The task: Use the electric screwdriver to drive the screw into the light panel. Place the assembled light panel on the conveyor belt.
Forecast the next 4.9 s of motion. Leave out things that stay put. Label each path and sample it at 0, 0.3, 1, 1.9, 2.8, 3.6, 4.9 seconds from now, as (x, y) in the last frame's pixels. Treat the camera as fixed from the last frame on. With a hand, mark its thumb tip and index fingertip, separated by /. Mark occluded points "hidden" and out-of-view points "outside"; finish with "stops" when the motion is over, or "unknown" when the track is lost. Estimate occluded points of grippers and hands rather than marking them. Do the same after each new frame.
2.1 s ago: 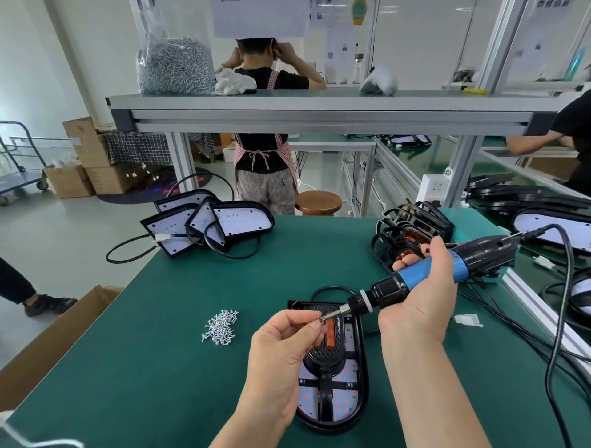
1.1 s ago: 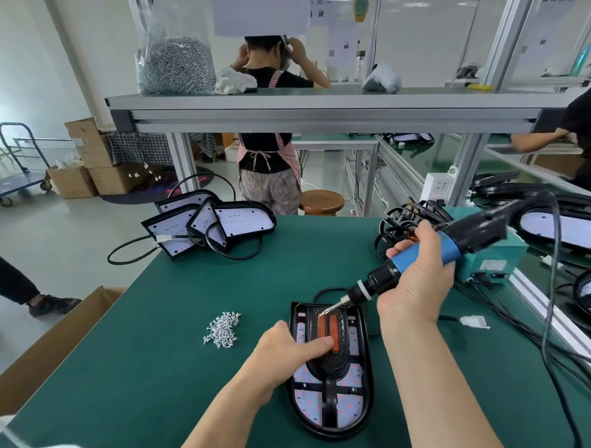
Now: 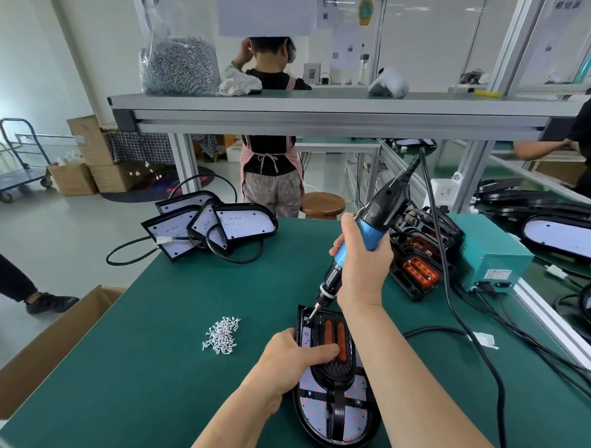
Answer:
blue and black electric screwdriver: (358, 242) (346, 239) (333, 244) (499, 366) (462, 367) (493, 385) (493, 385)
assembled light panel with orange strips: (334, 374) (335, 373) (336, 378) (339, 368) (329, 355) (322, 339) outside
left hand: (341, 352)/(324, 344) (341, 356)/(324, 347) (341, 354)/(324, 346) (333, 339)/(324, 337) (305, 331)/(293, 329) (296, 324)/(291, 329) (290, 324)/(290, 318)
right hand: (344, 216)/(351, 226) (325, 219)/(332, 224) (305, 231)/(314, 235) (489, 333)/(515, 351) (450, 336)/(468, 319) (359, 335)/(344, 334) outside

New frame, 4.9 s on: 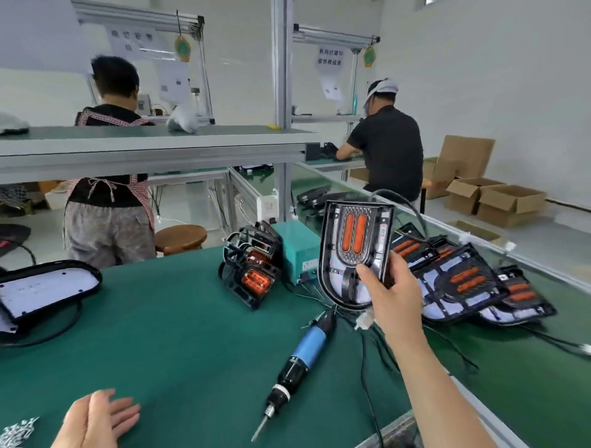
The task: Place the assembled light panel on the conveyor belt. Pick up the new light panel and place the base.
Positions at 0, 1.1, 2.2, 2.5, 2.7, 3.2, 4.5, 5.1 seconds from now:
assembled light panel with orange strips: (356, 254) (454, 274) (441, 282) (441, 282) (441, 282) hidden hidden hidden
white light panel with black rim and cable: (44, 290) (44, 290) (44, 290) (44, 290) (44, 290) (44, 290) (149, 319) (211, 359)
black cover frame with orange strips: (251, 282) (251, 282) (251, 282) (251, 282) (251, 282) (251, 282) (233, 269) (221, 309)
left hand: (115, 389)/(120, 381) (109, 387)/(121, 376) (118, 387)/(130, 388) (118, 391)/(131, 390) (116, 392)/(131, 390) (20, 341)/(6, 334) (118, 420)/(130, 384) (71, 419)/(93, 379)
right hand: (360, 265)/(366, 252) (439, 287)/(460, 290) (406, 282)/(449, 271) (299, 280)/(300, 246) (286, 287)/(259, 261) (279, 282)/(255, 276) (256, 279)/(242, 261) (209, 262)/(195, 261)

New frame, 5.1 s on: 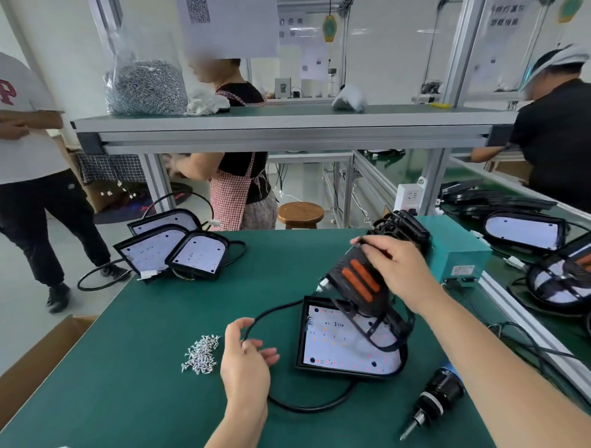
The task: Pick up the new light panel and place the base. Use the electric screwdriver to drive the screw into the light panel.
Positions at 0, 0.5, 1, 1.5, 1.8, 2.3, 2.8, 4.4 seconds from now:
blue and black electric screwdriver: (450, 379) (450, 379) (450, 379) (450, 379) (450, 379) (450, 379) (450, 379) (435, 321)
white light panel with black rim and cable: (349, 340) (353, 347) (349, 336) (328, 357) (320, 363) stops
black cover frame with orange strips: (368, 296) (347, 331) (345, 324) (326, 346) (320, 351) (313, 352) (315, 352) (309, 347)
left hand: (241, 348)/(258, 323) (253, 344)/(275, 330) (278, 345)/(273, 333) (295, 333)/(304, 347) (310, 331)/(305, 352) (305, 332)/(291, 341) (306, 332)/(282, 327) (274, 354)/(274, 345)
right hand: (364, 247)/(350, 242) (320, 291)/(310, 287) (343, 288)/(337, 286) (350, 309)/(353, 323) (349, 331)/(343, 322) (331, 341)/(337, 315) (432, 350)/(502, 330) (459, 283)/(436, 284)

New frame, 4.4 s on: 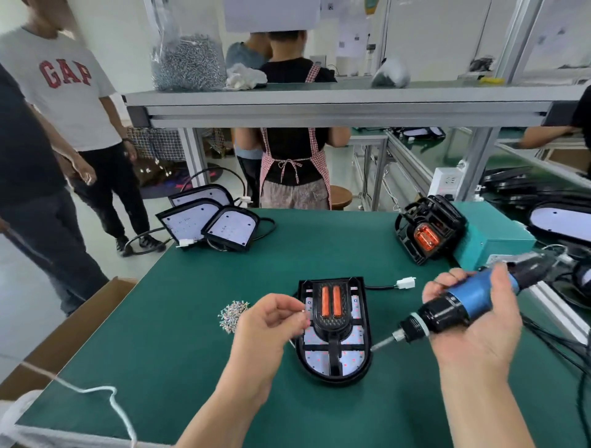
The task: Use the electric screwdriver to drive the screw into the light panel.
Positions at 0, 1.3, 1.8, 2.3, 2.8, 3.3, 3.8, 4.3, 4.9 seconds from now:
blue and black electric screwdriver: (466, 301) (447, 269) (455, 262) (462, 257) (438, 217) (428, 223) (422, 223) (413, 223) (422, 231)
white light panel with black rim and cable: (333, 331) (333, 331) (333, 331) (333, 331) (343, 334) (345, 335) (344, 336) (346, 335) (349, 332)
black cover frame with orange strips: (332, 321) (332, 321) (332, 321) (332, 321) (346, 318) stops
small silver screw: (306, 312) (340, 327) (355, 324) (355, 306) (368, 282) (372, 293) (371, 296) hidden hidden
left hand: (301, 320)/(301, 312) (340, 338)/(336, 331) (351, 333)/(354, 315) (321, 317)/(316, 293) (342, 301)/(309, 294) (344, 302)/(324, 295) (345, 303)/(327, 294) (345, 302)/(326, 293) (350, 301)/(330, 294)
right hand: (497, 265)/(470, 266) (465, 238)/(452, 225) unknown

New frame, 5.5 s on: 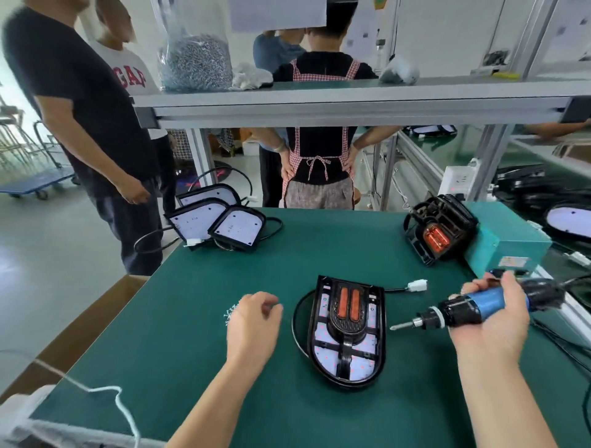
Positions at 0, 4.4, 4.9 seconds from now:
left hand: (275, 303)/(275, 299) (354, 350)/(367, 342) (352, 339)/(365, 335)
right hand: (505, 272)/(494, 280) (491, 279)/(495, 284) (489, 272)/(489, 280)

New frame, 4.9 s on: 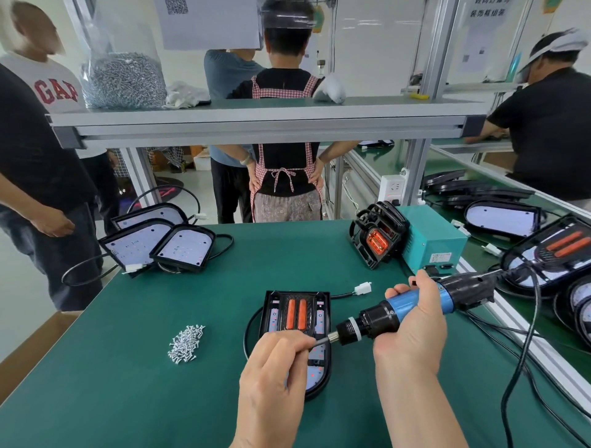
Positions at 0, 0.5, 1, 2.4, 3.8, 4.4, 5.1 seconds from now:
blue and black electric screwdriver: (408, 307) (403, 279) (376, 272) (351, 272) (408, 319) (407, 319) (393, 299)
small silver screw: (312, 345) (322, 345) (323, 353) hidden hidden hidden hidden
left hand: (299, 350)/(310, 344) (270, 333)/(242, 321) (303, 331)/(275, 338) (309, 329)/(288, 332) (189, 358)/(192, 352) (199, 340)/(201, 346) (295, 361)/(289, 347)
right hand: (413, 270)/(415, 277) (398, 246)/(404, 255) (360, 248)/(367, 253) (325, 267)/(334, 272) (413, 286)/(404, 293) (417, 287)/(408, 294) (394, 261)/(396, 271)

